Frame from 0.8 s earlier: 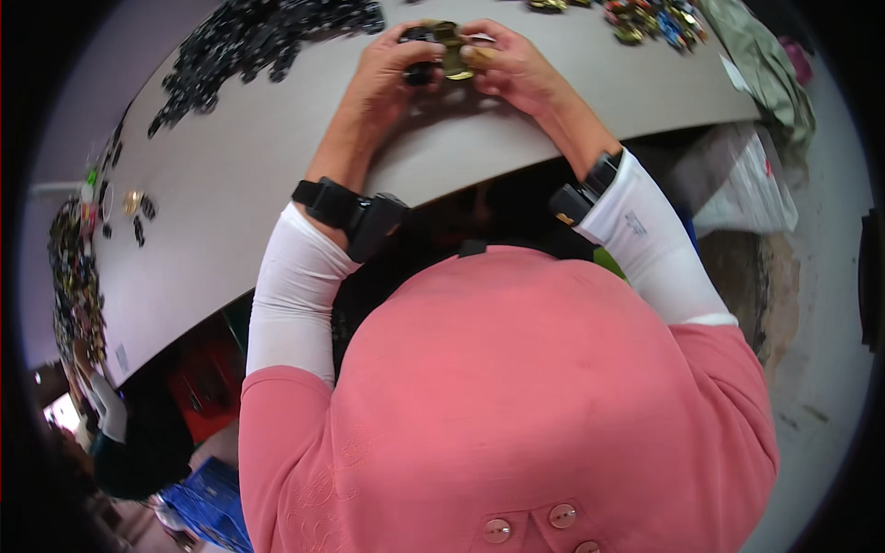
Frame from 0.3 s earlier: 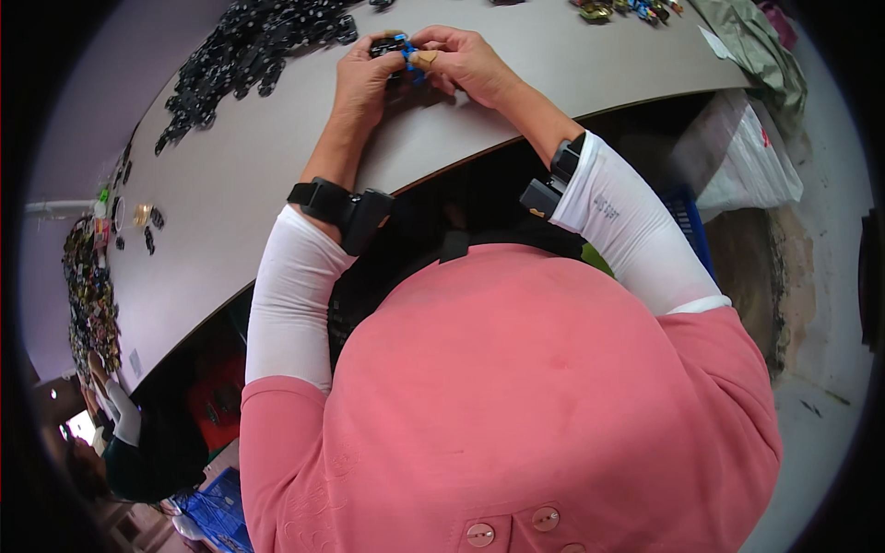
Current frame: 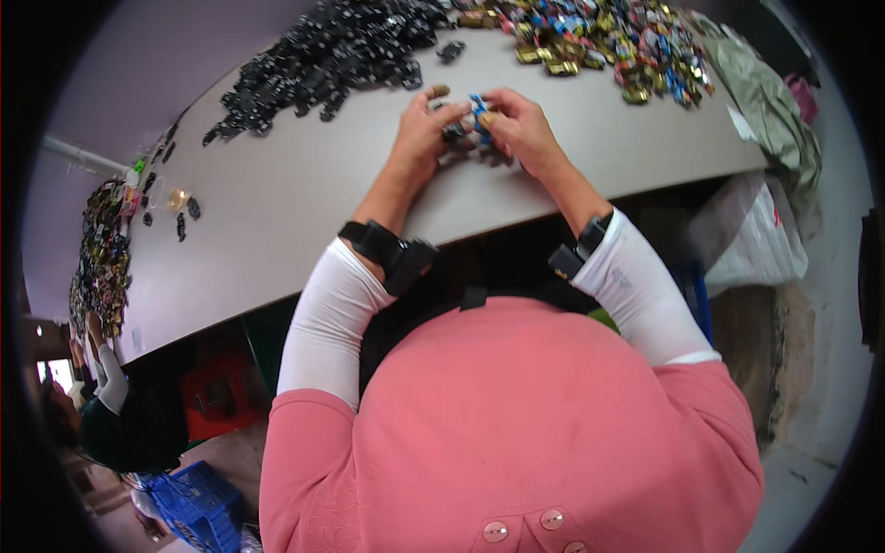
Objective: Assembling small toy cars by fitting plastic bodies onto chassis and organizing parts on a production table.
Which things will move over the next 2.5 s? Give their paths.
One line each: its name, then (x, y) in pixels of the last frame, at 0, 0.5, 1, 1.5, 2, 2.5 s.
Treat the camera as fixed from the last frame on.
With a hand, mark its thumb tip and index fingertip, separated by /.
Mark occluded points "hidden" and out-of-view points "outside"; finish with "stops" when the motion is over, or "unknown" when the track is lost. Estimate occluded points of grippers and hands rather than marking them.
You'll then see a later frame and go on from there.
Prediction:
black toy car chassis: (449, 122) (452, 122) (440, 110) (431, 112) (415, 103) (405, 99)
blue and gold toy car body: (480, 120) (476, 104) (464, 92) (441, 107) (446, 93) (438, 80)
left hand: (466, 108)/(447, 91) (454, 118)/(450, 101) (431, 96)/(437, 96) (439, 123)/(430, 96) (403, 94)/(412, 84) (395, 93)/(401, 80)
right hand: (480, 116)/(476, 102) (473, 100)/(466, 91) (466, 93)/(454, 78) (437, 109)/(433, 96) (449, 96)/(444, 71) (438, 93)/(434, 55)

